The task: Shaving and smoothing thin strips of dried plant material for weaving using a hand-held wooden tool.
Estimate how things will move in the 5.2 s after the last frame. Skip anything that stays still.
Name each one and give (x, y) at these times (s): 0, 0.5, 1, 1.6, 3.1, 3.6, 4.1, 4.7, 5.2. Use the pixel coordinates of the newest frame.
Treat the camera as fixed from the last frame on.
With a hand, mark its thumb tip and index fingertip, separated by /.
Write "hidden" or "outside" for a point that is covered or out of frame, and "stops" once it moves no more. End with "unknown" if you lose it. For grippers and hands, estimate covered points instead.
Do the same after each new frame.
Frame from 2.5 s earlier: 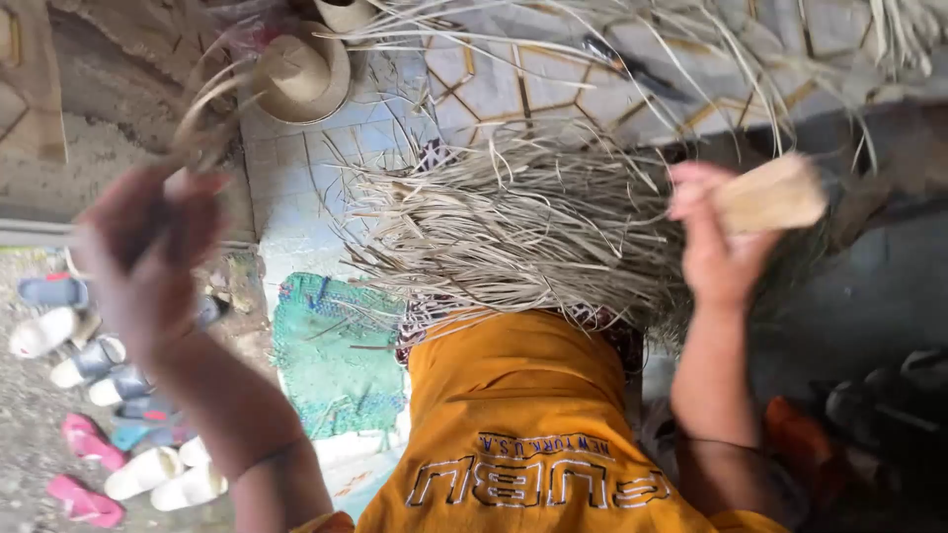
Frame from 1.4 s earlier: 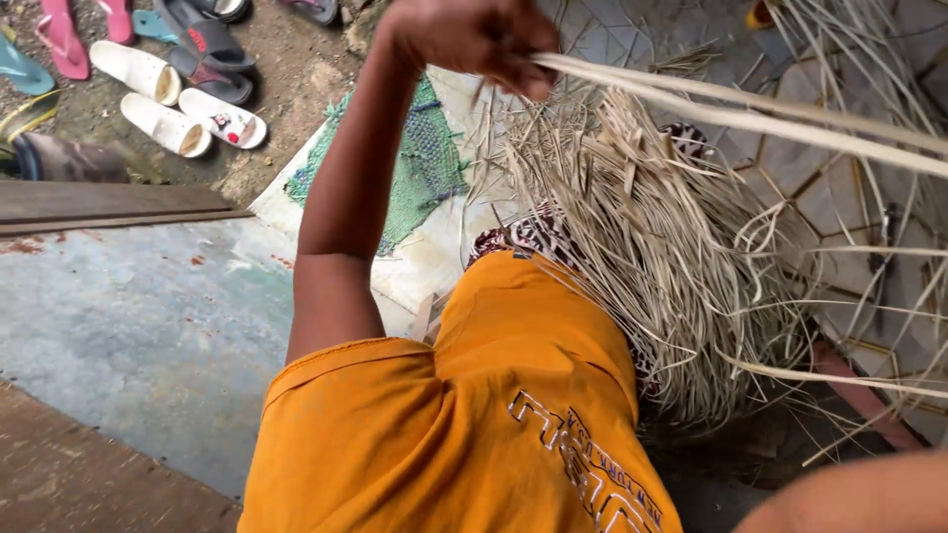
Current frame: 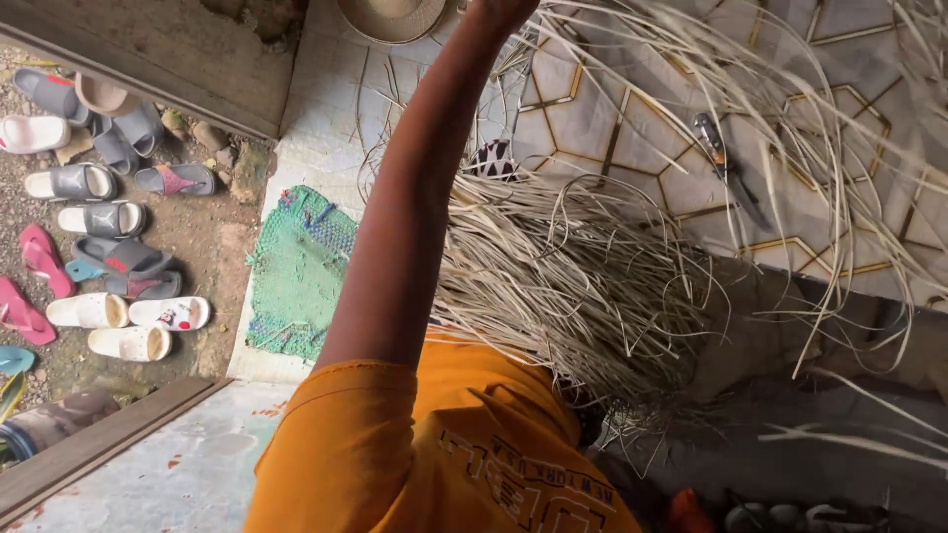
flat wooden scraping tool: hidden (914, 325) (796, 306) (778, 334) (530, 403) (799, 410) outside (623, 343) (706, 318)
dried plant strip: hidden hidden hidden hidden (457, 365) (462, 271) (655, 257) (756, 316) (763, 306)

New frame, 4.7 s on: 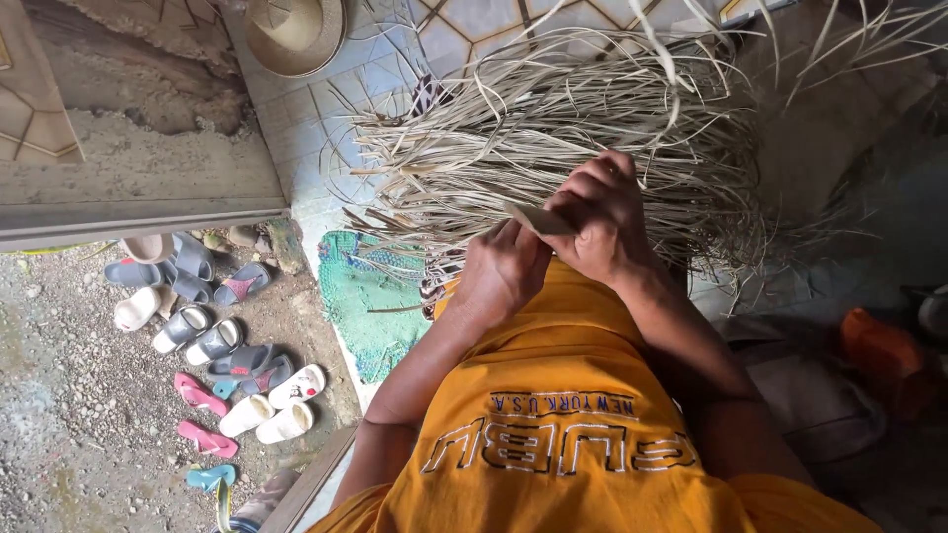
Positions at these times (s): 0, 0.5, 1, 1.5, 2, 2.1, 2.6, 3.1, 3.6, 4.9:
flat wooden scraping tool: (551, 224) (647, 150) (765, 155) (635, 155) (871, 85) (875, 87) (573, 198) (697, 112) (913, 175) (754, 72)
dried plant strip: (664, 118) (675, 103) (685, 185) (745, 154) (698, 184) (700, 183) (707, 167) (648, 203) (640, 143) (601, 160)
left hand: (543, 235)/(539, 242) (554, 260)/(540, 271) (554, 234)/(544, 254) (564, 278)/(558, 289) (551, 258)/(531, 279) (543, 249)/(533, 269) (575, 236)/(552, 254) (586, 286)/(589, 294) (558, 221)/(545, 244) (518, 246)/(504, 263)
right hand: (522, 216)/(556, 213) (614, 135)/(639, 145) (770, 129)/(764, 114) (615, 128)/(650, 184) (817, 94)/(835, 121) (821, 94)/(851, 133) (557, 192)/(576, 212) (679, 101)/(679, 124) (916, 150)/(868, 161) (715, 93)/(691, 112)

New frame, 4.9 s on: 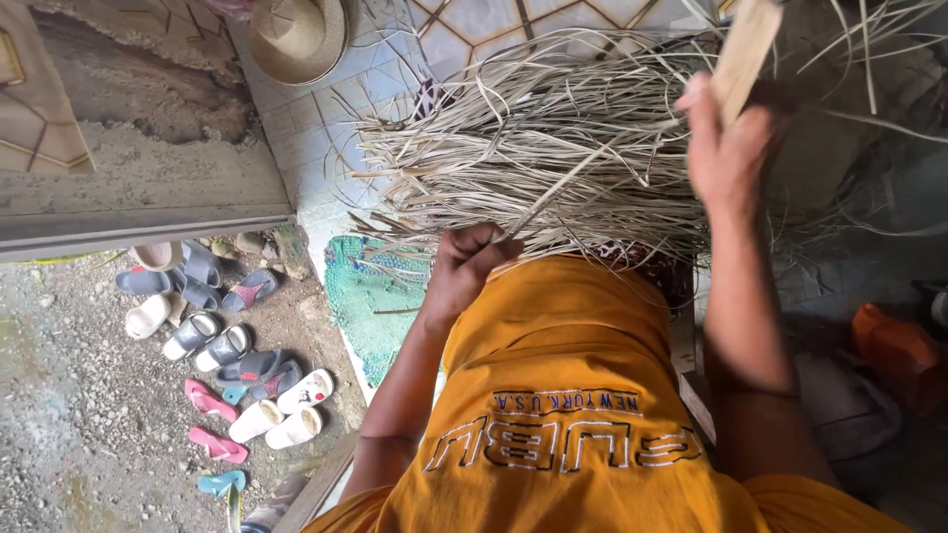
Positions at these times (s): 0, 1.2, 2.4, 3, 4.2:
flat wooden scraping tool: (741, 67) (551, 138) (486, 156) (588, 177) (518, 175)
dried plant strip: (592, 160) (512, 214) (477, 228) (468, 158) (500, 207)
left hand: (513, 248)/(500, 266) (520, 207)/(514, 235) (488, 230)/(492, 243) (483, 218)/(493, 233) (490, 229)/(486, 248)
right hand: (703, 89)/(681, 108) (520, 157)/(531, 180) (468, 173)/(481, 192) (523, 168)/(519, 155) (490, 185)/(488, 187)

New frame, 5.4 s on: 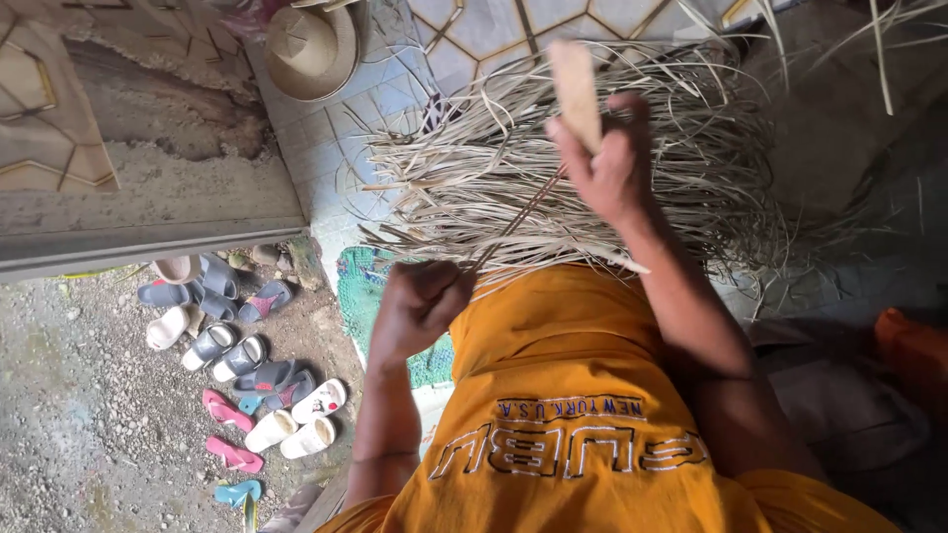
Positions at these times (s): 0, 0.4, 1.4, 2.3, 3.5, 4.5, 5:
flat wooden scraping tool: (578, 107) (610, 113) (581, 149) (800, 70) (534, 158) (552, 126) (621, 101)
dried plant strip: (524, 213) (571, 183) (572, 196) (593, 169) (541, 216) (557, 206) (549, 192)
left hand: (470, 278)/(442, 311) (419, 209)/(395, 182) (569, 205)/(561, 208) (491, 232)/(483, 240) (532, 222)/(527, 232) (530, 228)/(538, 228) (487, 228)/(490, 241)
right hand: (546, 124)/(585, 148) (582, 132)/(603, 167) (561, 150)/(561, 166) (771, 74)/(745, 85) (523, 175)/(535, 200) (529, 169)/(570, 195) (576, 134)/(582, 151)

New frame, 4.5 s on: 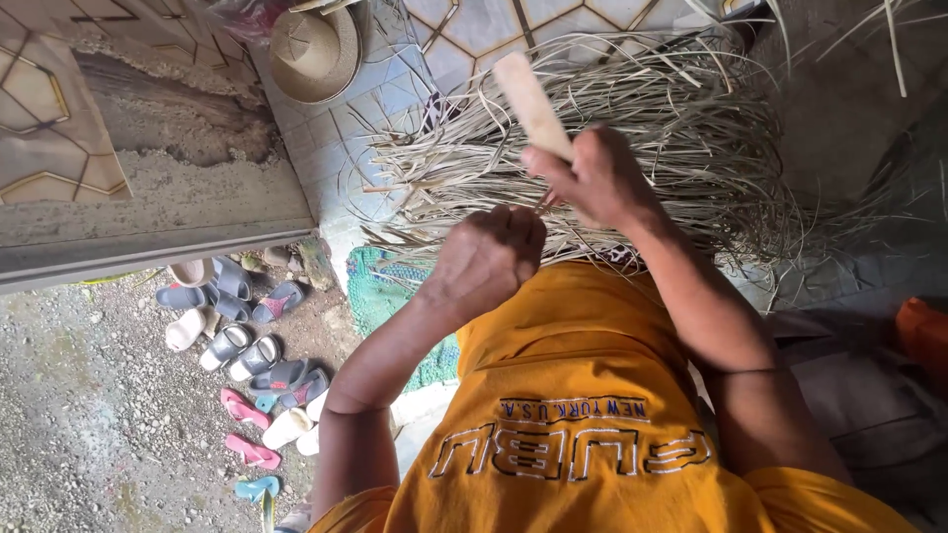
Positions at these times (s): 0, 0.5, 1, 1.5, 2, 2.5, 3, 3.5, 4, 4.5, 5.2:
flat wooden scraping tool: (539, 118) (607, 89) (618, 72) (545, 174) (501, 170) (630, 86) (571, 126) (675, 73) (570, 136) (694, 59) (587, 120)
dried plant strip: (548, 200) (538, 187) (530, 192) (517, 216) (571, 145) (602, 161) (561, 163) (600, 157) (562, 194) (610, 150) (549, 192)
left hand: (519, 225)/(528, 224) (476, 227)/(480, 240) (431, 250)/(448, 255) (498, 232)/(497, 254) (488, 230)/(482, 251) (427, 216)/(411, 180) (552, 175)/(547, 186) (528, 202)/(529, 221) (550, 205)/(552, 210) (499, 203)/(502, 216) (519, 229)/(525, 235)
right hand: (518, 164)/(563, 187) (563, 125)/(571, 142) (600, 98)/(619, 129) (513, 197)/(500, 188) (488, 182)/(513, 195) (616, 95)/(630, 134) (550, 128)/(565, 146) (646, 79)/(651, 98) (540, 156)/(566, 191) (666, 53)/(686, 100) (563, 119)/(568, 107)

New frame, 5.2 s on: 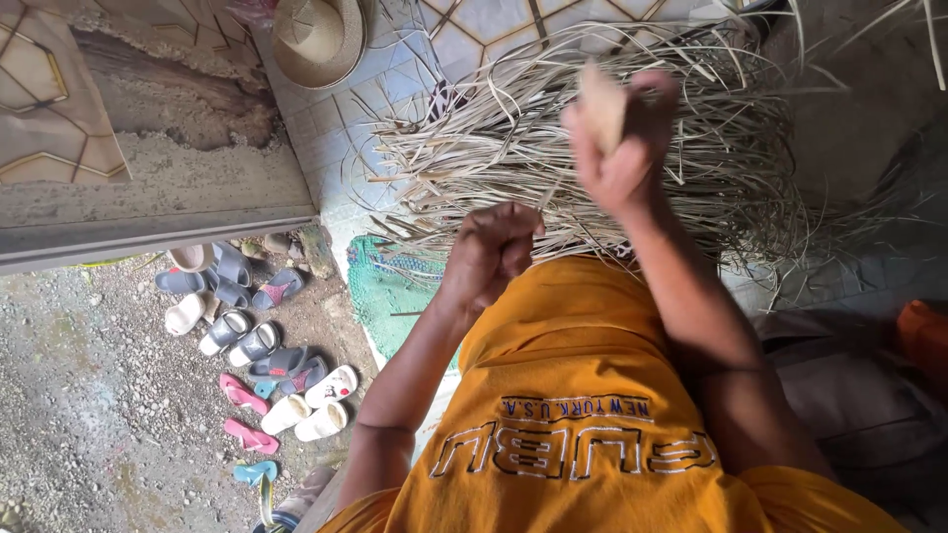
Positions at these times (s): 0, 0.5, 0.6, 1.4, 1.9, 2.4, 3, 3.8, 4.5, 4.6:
flat wooden scraping tool: (603, 113) (545, 164) (536, 169) (725, 51) (695, 69) (611, 98) outside (530, 156) (686, 86) (720, 88)
dried plant strip: (560, 187) (544, 210) (535, 213) (585, 175) (561, 176) (551, 189) (626, 192) (538, 205) (530, 173) (518, 182)
left hand: (527, 223)/(534, 230) (519, 227)/(528, 233) (518, 222)/(525, 231) (449, 263)/(459, 266) (441, 230)/(445, 234) (490, 243)/(492, 243) (327, 276)/(332, 263) (525, 216)/(515, 223) (366, 198)/(388, 211) (311, 208)/(340, 213)
right hand: (578, 111)/(584, 98) (527, 186)/(558, 195) (514, 189)/(545, 208) (692, 46)/(738, 66) (661, 80)/(675, 108) (595, 101)/(612, 139) outside/(926, 125) (512, 196)/(529, 222) (665, 101)/(684, 152) (699, 101)/(717, 155)

